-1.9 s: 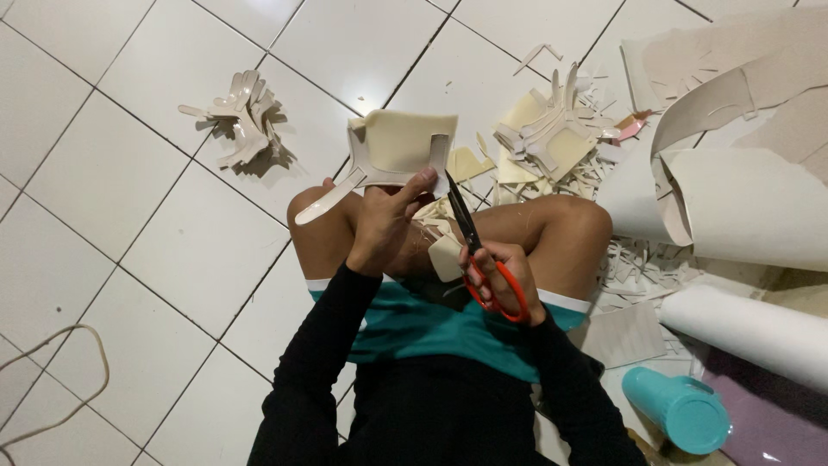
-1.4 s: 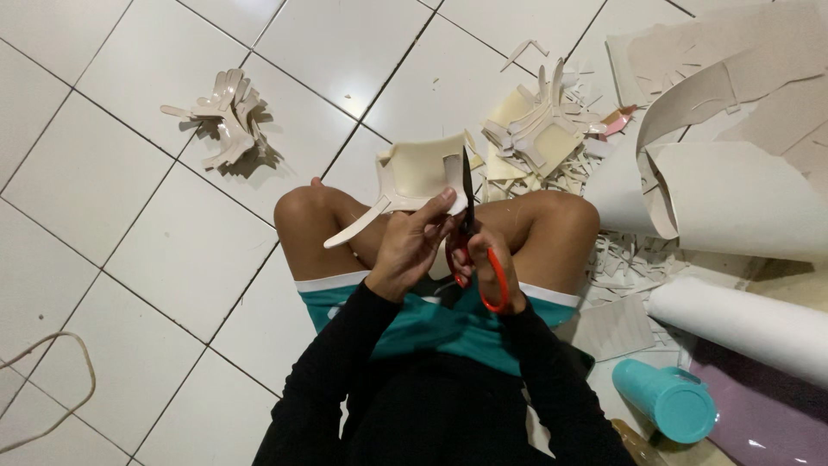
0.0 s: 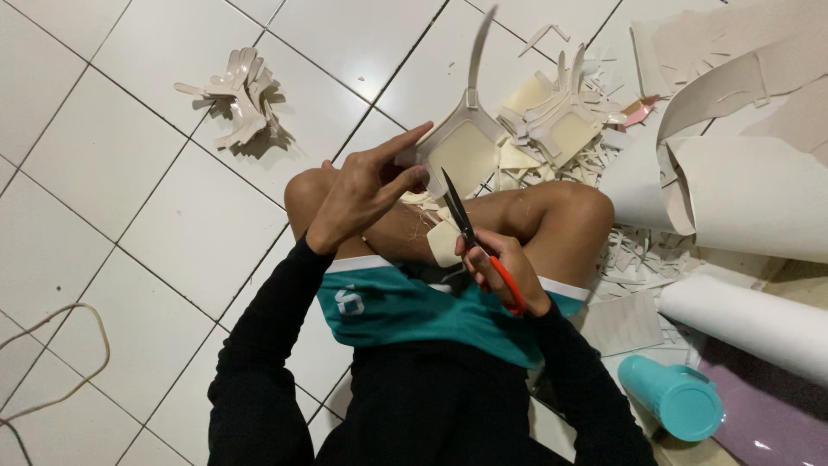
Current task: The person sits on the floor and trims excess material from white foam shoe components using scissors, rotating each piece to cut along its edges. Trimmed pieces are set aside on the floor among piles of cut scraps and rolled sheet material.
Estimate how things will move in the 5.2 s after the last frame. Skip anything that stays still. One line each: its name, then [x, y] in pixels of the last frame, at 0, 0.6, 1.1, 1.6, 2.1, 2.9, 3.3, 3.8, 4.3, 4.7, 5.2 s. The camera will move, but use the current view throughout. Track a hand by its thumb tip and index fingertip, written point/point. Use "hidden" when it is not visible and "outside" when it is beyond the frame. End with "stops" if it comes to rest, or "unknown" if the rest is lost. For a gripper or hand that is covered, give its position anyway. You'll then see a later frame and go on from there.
red-handled scissors: [472, 243] [473, 247] [471, 227] [472, 235] [472, 235] [484, 218] [480, 231] [486, 230] [517, 198] [480, 236] [482, 252]
white foam shoe strap piece: [444, 140] [446, 144] [454, 148] [445, 157] [449, 166] [498, 199] [427, 200] [420, 206] [435, 189] [412, 174] [411, 188]
left hand: [422, 174]/[429, 122] [425, 173]/[436, 141] [438, 188]/[438, 165] [440, 163]/[439, 138] [444, 172]/[439, 143] [453, 189]/[453, 177] [417, 152]/[424, 153] [429, 171]/[426, 176] [442, 191]/[436, 170] [422, 188]/[399, 165] [422, 199]/[405, 175]
right hand: [474, 249]/[459, 256] [470, 255]/[464, 268] [476, 235]/[452, 240] [474, 241]/[462, 256] [475, 236]/[463, 251] [490, 224]/[465, 233] [476, 242]/[466, 244] [483, 241]/[472, 245] [481, 217]/[492, 204] [476, 252]/[470, 244] [477, 263]/[483, 274]

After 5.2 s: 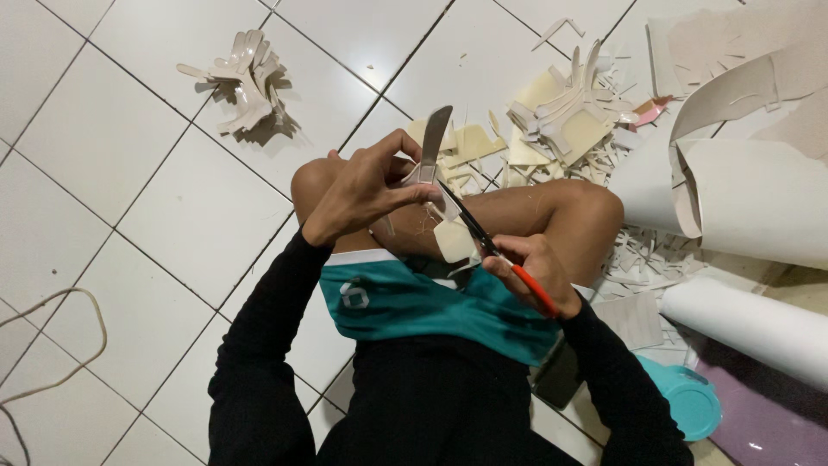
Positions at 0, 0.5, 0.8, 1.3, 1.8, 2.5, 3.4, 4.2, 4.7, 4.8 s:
red-handled scissors: [490, 249] [482, 243] [487, 234] [463, 160] [405, 218] [454, 207] [570, 226] [543, 221] [518, 236] [518, 239]
white foam shoe strap piece: [424, 181] [433, 200] [428, 202] [374, 192] [245, 76] [249, 86] stops
white foam shoe strap piece: [569, 114] [569, 114] [569, 114] [569, 114] [569, 114] [569, 114] [575, 110] [545, 166] [519, 193] [521, 193]
left hand: [433, 193]/[416, 168] [430, 187]/[425, 174] [431, 188]/[428, 168] [375, 190]/[374, 165] [257, 69]/[244, 65] [372, 116]/[365, 105] [574, 112]/[567, 94] [536, 142]/[531, 137] [494, 168]/[490, 161] [491, 171]/[493, 164]
right hand: [486, 260]/[489, 270] [486, 256]/[480, 273] [484, 244]/[478, 264] [425, 174]/[441, 168] [393, 230]/[408, 212] [435, 214]/[446, 205] [549, 220]/[545, 223] [536, 225]/[525, 221] [553, 231]/[497, 246] [551, 235]/[498, 251]

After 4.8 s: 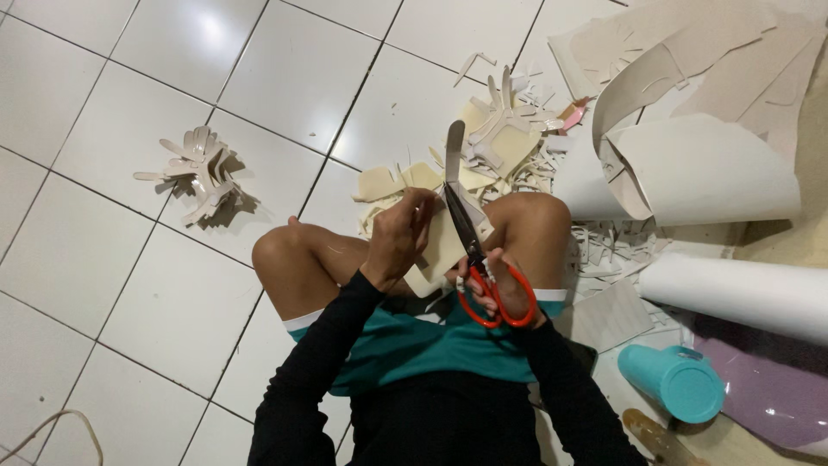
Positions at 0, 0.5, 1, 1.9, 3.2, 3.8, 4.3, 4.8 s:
red-handled scissors: [476, 259] [547, 190] [486, 241] [503, 238] [509, 230] [495, 239] [481, 232] [464, 265]
white foam shoe strap piece: [461, 217] [472, 203] [445, 184] [438, 185] [439, 202] [448, 199] [421, 153] [408, 147]
left hand: [431, 203]/[431, 197] [444, 220]/[432, 182] [419, 202]/[403, 177] [429, 212]/[422, 198] [453, 216]/[450, 202] [454, 222]/[444, 215] [433, 197]/[430, 190] [417, 196]/[414, 189]
right hand: [504, 249]/[463, 275] [503, 200]/[519, 193] [458, 263]/[488, 233] [470, 253]/[487, 227] [471, 218]/[491, 217] [463, 232]/[479, 223] [461, 240]/[465, 227] [487, 259]/[453, 285]

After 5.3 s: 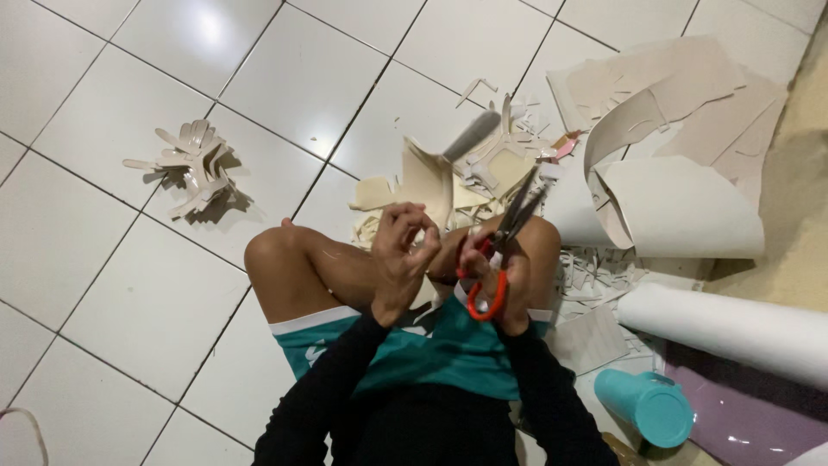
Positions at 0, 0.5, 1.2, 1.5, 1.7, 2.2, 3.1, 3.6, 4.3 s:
red-handled scissors: [499, 242] [483, 216] [465, 258] [472, 262] [487, 244] [471, 228] [444, 259] [447, 263] [445, 267]
white foam shoe strap piece: [433, 184] [447, 193] [422, 206] [429, 216] [438, 217] [398, 187] [377, 202] [364, 187] [377, 158]
left hand: [434, 232]/[432, 225] [463, 196]/[437, 172] [423, 175]/[416, 164] [426, 186]/[421, 174] [428, 189]/[421, 178] [422, 197]/[431, 198] [406, 203]/[408, 192] [382, 193]/[394, 201] [376, 183]/[373, 154]
right hand: [471, 257]/[474, 244] [457, 211]/[477, 196] [476, 264]/[450, 267] [499, 259]/[458, 277] [457, 265]/[468, 247] [443, 235]/[463, 216] [446, 268]/[427, 265] [454, 271]/[432, 273] [450, 275]/[435, 282]

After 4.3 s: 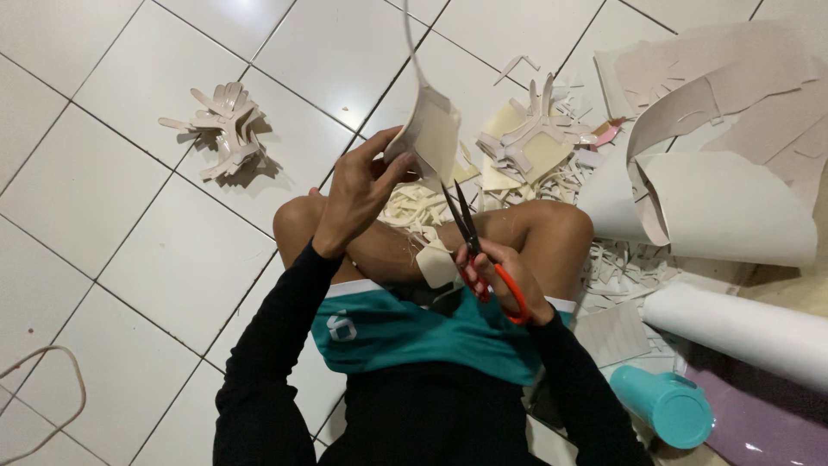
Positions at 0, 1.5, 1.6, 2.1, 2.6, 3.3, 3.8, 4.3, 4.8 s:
red-handled scissors: [475, 250] [441, 217] [443, 214] [446, 222] [449, 232] [456, 222] [457, 242] [468, 249] [464, 262]
white foam shoe strap piece: [417, 132] [426, 140] [423, 141] [416, 150] [418, 169] [471, 207] [387, 216] [380, 195] [393, 209]
left hand: [414, 158]/[412, 128] [410, 174]/[412, 156] [414, 177]/[416, 158] [409, 154]/[407, 132] [400, 149]/[400, 114] [429, 196]/[431, 184] [396, 179]/[393, 181] [404, 202]/[396, 181] [411, 227]/[397, 196]
right hand: [480, 258]/[462, 264] [445, 224]/[428, 232] [447, 220]/[429, 229] [453, 231]/[433, 239] [457, 235]/[445, 254] [462, 230]/[443, 246] [459, 250]/[446, 256] [465, 264]/[458, 264] [474, 283]/[467, 289]

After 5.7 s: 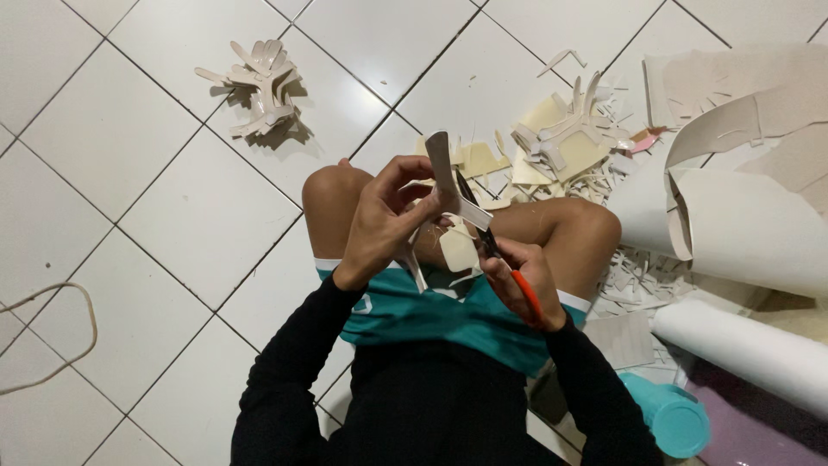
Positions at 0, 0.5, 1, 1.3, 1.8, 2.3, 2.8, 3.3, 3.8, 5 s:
red-handled scissors: [489, 243] [477, 226] [439, 234] [443, 228] [560, 258] [561, 255] [522, 230] [503, 243] [561, 206] [537, 210]
white foam shoe strap piece: [437, 207] [240, 84] [261, 92] stops
white foam shoe strap piece: [567, 128] [567, 128] [567, 128] [567, 128] [567, 128] [581, 134] [515, 179] [492, 200] [496, 218] [471, 149]
left hand: [438, 198]/[438, 167] [240, 64]/[234, 57] [252, 76]/[247, 69] [319, 89]/[315, 79] [540, 151]/[545, 142] [582, 131]/[586, 115] [506, 150]/[502, 137] [470, 169]/[469, 162] [484, 194]/[480, 171] [467, 204]/[464, 189]
right hand: [492, 259]/[487, 273] [484, 227]/[467, 245] [440, 235]/[433, 254] [440, 229]/[435, 250] [558, 257]/[541, 261] [563, 260]/[538, 259] [535, 233]/[501, 230] [531, 247]/[480, 250] [518, 215]/[537, 207] [501, 224]/[506, 204]

